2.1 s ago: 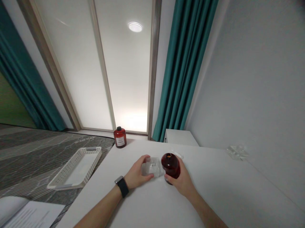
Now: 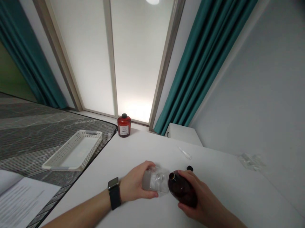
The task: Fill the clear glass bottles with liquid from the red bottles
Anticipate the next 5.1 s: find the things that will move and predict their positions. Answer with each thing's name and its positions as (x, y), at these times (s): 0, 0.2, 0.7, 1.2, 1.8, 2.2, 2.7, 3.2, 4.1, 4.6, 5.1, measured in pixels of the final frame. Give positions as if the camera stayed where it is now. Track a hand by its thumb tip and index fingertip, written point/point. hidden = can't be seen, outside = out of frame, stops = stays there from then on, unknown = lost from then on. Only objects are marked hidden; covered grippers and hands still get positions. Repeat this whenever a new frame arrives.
left hand: (156, 197)/(155, 169) (156, 196)/(155, 168) (159, 198)/(158, 167) (159, 201)/(158, 168) stops
right hand: (186, 203)/(177, 174) (186, 204)/(175, 175) (189, 199)/(173, 172) (189, 200)/(171, 174) stops

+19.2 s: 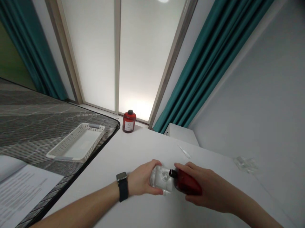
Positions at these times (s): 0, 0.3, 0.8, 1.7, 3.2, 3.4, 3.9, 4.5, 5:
uncapped red bottle with white label: (187, 181) (188, 173) (191, 161) (166, 134) (161, 161) (162, 161) (164, 161) stops
square clear glass bottle: (162, 179) (164, 180) (168, 182) (168, 182) (171, 180) stops
left hand: (161, 195)/(162, 167) (164, 196)/(163, 169) (168, 183)/(169, 152) (166, 138)/(165, 131) (154, 166)/(169, 152) (153, 165)/(169, 153) (153, 163)/(172, 152) (153, 161)/(173, 152) (154, 161)/(174, 153)
right hand: (191, 197)/(175, 166) (188, 185)/(186, 157) (188, 171)/(192, 147) (171, 196)/(175, 163) (172, 192)/(173, 167) stops

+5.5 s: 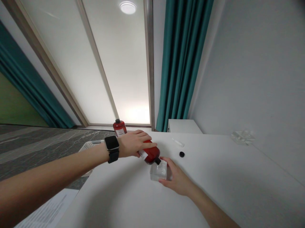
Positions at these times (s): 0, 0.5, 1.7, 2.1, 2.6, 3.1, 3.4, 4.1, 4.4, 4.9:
left hand: (141, 155)/(156, 146) (141, 154)/(157, 146) (142, 152)/(158, 147) (144, 150)/(159, 146) (147, 146)/(159, 147) (149, 145)/(160, 147) (150, 145)/(160, 147) (142, 152)/(158, 146) (141, 155)/(155, 147) (137, 158)/(149, 145)

